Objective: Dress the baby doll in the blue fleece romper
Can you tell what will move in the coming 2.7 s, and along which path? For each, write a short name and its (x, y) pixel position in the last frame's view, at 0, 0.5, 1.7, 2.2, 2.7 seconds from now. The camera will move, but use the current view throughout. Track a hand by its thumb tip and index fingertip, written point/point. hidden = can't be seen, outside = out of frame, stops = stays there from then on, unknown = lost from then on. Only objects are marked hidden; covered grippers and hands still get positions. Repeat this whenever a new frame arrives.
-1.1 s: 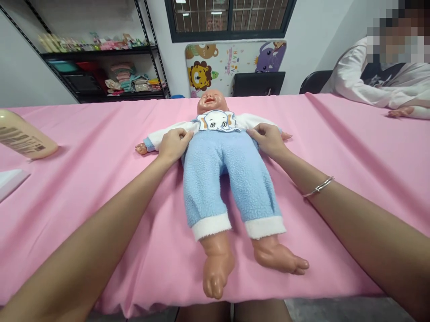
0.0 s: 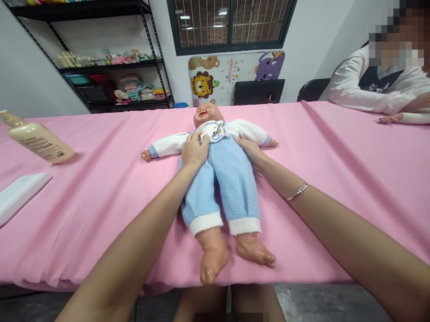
left hand: (204, 136)/(203, 133) (195, 140)/(199, 146) stops

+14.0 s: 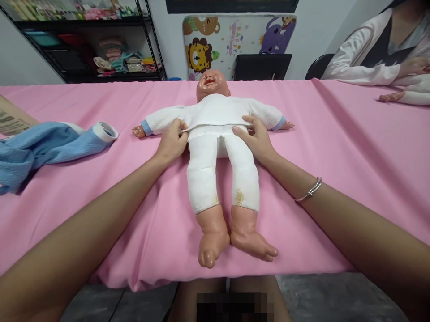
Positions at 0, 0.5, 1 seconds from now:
right hand: (232, 129)/(240, 118) (232, 129)/(241, 119) (242, 126)/(244, 121)

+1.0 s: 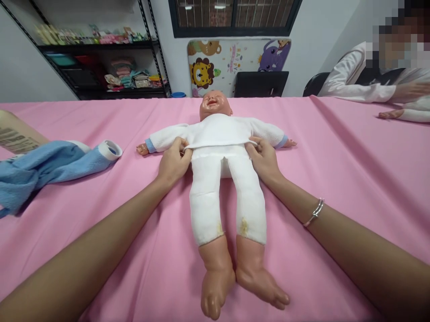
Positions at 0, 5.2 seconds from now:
blue fleece romper: (46, 168) (74, 270)

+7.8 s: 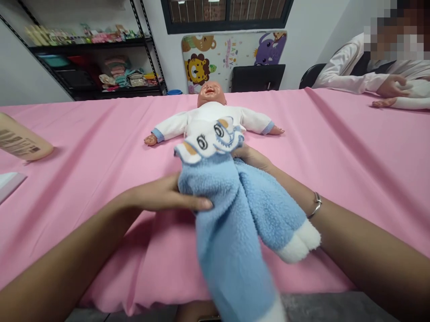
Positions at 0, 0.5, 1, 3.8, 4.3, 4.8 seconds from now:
baby doll in white top: (215, 121) (215, 125) (215, 129) (216, 121) (211, 127) (211, 107)
blue fleece romper: (232, 201) (212, 185) (206, 188) (210, 178) (214, 182) (219, 187)
right hand: (219, 157)/(208, 148) (218, 169)/(210, 154) (215, 168)/(197, 156) (227, 136)/(226, 140) (246, 115)/(235, 112) (230, 129)/(223, 124)

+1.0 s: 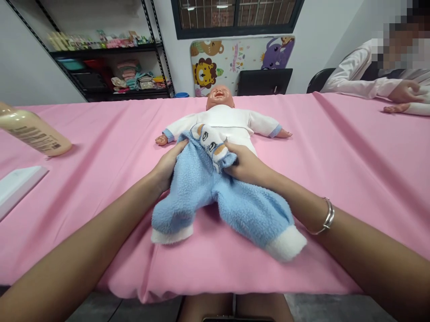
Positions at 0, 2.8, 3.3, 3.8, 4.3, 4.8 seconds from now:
baby doll in white top: (225, 130) (226, 124) (220, 129) (222, 110) (223, 131) (223, 124)
blue fleece romper: (215, 186) (220, 177) (224, 180) (230, 184) (222, 176) (230, 171)
left hand: (191, 138)/(201, 147) (242, 154)/(250, 150) unknown
right hand: (225, 167)/(207, 156) (237, 137)/(235, 140) (256, 117)/(245, 114) (241, 130)/(233, 126) (243, 156)/(233, 145) (243, 134)/(245, 134)

